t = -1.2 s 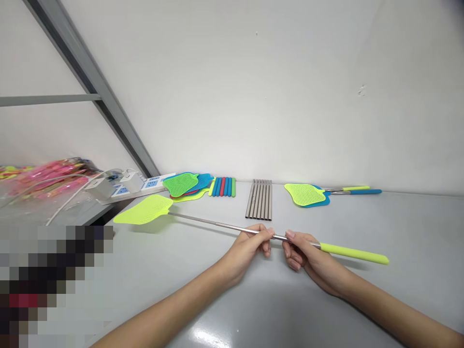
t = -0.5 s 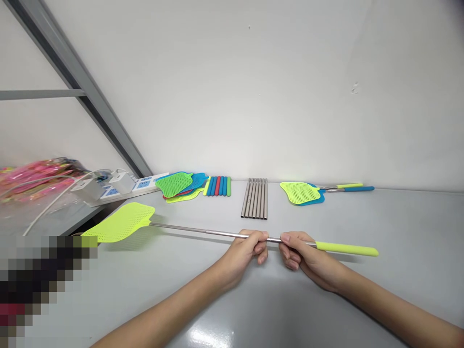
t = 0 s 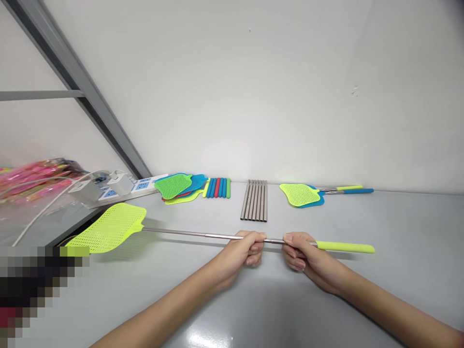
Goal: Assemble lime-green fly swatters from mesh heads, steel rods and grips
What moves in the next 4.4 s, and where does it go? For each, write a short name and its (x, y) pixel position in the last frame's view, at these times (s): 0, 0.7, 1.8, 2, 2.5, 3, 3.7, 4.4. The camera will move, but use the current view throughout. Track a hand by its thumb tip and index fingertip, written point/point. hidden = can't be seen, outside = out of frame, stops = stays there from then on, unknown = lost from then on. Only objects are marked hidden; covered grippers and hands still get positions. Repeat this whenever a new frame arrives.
lime-green telescopic fly swatter: (226, 237) (228, 231) (240, 226) (239, 226) (226, 227) stops
left hand: (266, 234)/(252, 249) (259, 230)/(245, 245) (257, 221)/(252, 245) (258, 222)/(253, 246) (260, 225)/(253, 248) (264, 227)/(261, 254) stops
right hand: (284, 235)/(301, 257) (287, 233)/(304, 252) (288, 230)/(290, 249) (286, 233)/(287, 252) (290, 240)/(290, 258) (289, 237)/(279, 241) (290, 244)/(289, 259) (291, 244)/(290, 258)

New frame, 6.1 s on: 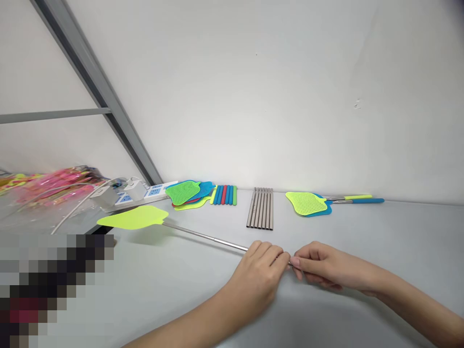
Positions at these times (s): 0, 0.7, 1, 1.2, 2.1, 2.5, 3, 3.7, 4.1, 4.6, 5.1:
lime-green telescopic fly swatter: (236, 246) (235, 245) (238, 246) (238, 245) (232, 236) (231, 236) (233, 235) stops
left hand: (282, 269)/(293, 265) (278, 264)/(274, 267) (278, 265)/(275, 269) (277, 263)/(275, 267) (277, 257)/(269, 260) (274, 255)/(266, 257) (268, 251)/(264, 255) (267, 249)/(256, 253) (268, 250)/(254, 254) (265, 251)/(252, 252) (262, 249)/(249, 251)
right hand: (292, 260)/(305, 282) (293, 264)/(313, 280) (290, 263)/(298, 284) (290, 263)/(305, 283) (292, 257)/(308, 275) (293, 256)/(311, 276) (296, 255)/(313, 275) (298, 255)/(315, 273) stops

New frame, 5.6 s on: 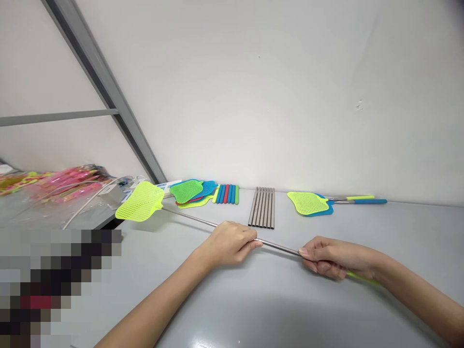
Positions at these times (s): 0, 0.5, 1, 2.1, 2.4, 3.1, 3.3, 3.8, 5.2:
lime-green telescopic fly swatter: (238, 232) (236, 233) (233, 232) (231, 228) (234, 232) (232, 240) stops
left hand: (260, 245)/(247, 248) (258, 242)/(245, 247) (254, 239)/(242, 245) (251, 234)/(239, 242) (258, 237)/(243, 247) (273, 252)/(259, 254) (273, 254)/(259, 256) (277, 257)/(262, 258) (272, 257)/(274, 262)
right hand: (301, 252)/(319, 271) (303, 252)/(319, 270) (304, 252)/(320, 270) (307, 251)/(324, 268) (309, 252)/(329, 268) (307, 254)/(328, 274) (306, 255)/(326, 276) (301, 257)/(308, 276) (295, 257)/(312, 276)

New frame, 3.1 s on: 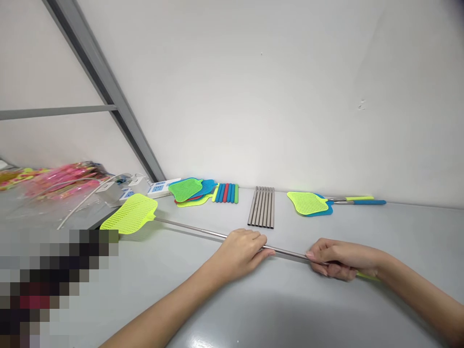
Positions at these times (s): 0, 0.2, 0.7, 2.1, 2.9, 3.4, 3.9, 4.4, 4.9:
left hand: (274, 251)/(259, 253) (274, 253)/(259, 255) (277, 256)/(262, 257) (272, 256)/(274, 261) (285, 262)/(281, 267) (287, 263)/(278, 266) (288, 262)/(279, 264) (286, 270)/(298, 267) (288, 282)/(300, 281)
right hand: (307, 254)/(328, 273) (306, 254)/(326, 276) (302, 256)/(308, 276) (295, 256)/(313, 275) (294, 258)/(313, 276) (295, 252)/(310, 277) (296, 258)/(313, 276) (296, 256)/(314, 270) (298, 255)/(315, 272)

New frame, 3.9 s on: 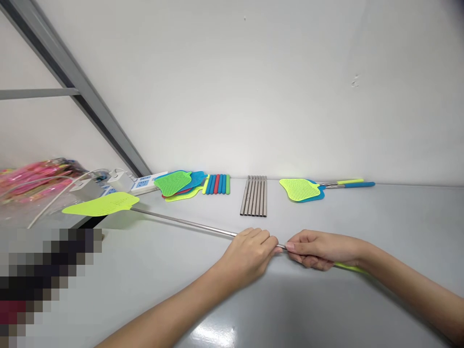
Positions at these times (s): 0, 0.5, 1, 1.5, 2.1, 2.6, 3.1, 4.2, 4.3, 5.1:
lime-green telescopic fly swatter: (219, 231) (227, 225) (225, 224) (220, 224) (218, 227) (218, 229) (218, 229) (218, 230) (216, 231) (218, 224)
left hand: (280, 250)/(271, 252) (278, 258)/(290, 254) (281, 270)/(292, 267) (264, 245)/(281, 243) (263, 247)/(277, 246) (261, 246)/(277, 246) (266, 246)/(274, 247) (274, 250)/(260, 250) (273, 249)/(258, 249) (269, 242)/(254, 246)

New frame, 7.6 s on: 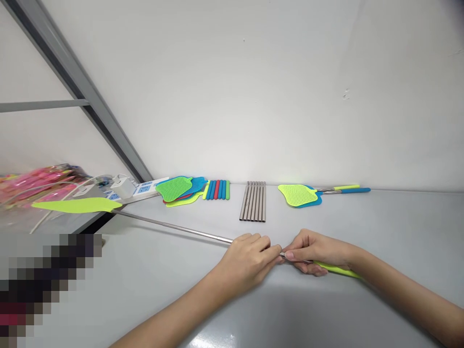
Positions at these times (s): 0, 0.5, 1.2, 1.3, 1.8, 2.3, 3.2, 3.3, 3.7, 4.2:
lime-green telescopic fly swatter: (207, 235) (209, 236) (213, 239) (215, 240) (217, 240) (219, 242) (223, 242) (222, 241) (219, 239) (216, 236)
left hand: (279, 259)/(278, 255) (281, 260)/(276, 257) (280, 261)/(278, 259) (280, 261)/(279, 259) (278, 260)/(273, 260) (280, 261)/(265, 262) (279, 259)/(264, 261) (277, 258)/(262, 261) (268, 252)/(254, 256) (269, 250)/(255, 253)
right hand: (288, 256)/(306, 273) (286, 255)/(306, 275) (287, 254)/(305, 275) (287, 255)/(303, 276) (287, 256)/(292, 273) (283, 257)/(301, 273) (283, 255)/(304, 273) (283, 255)/(303, 273) (286, 253)/(304, 269) (289, 252)/(307, 265)

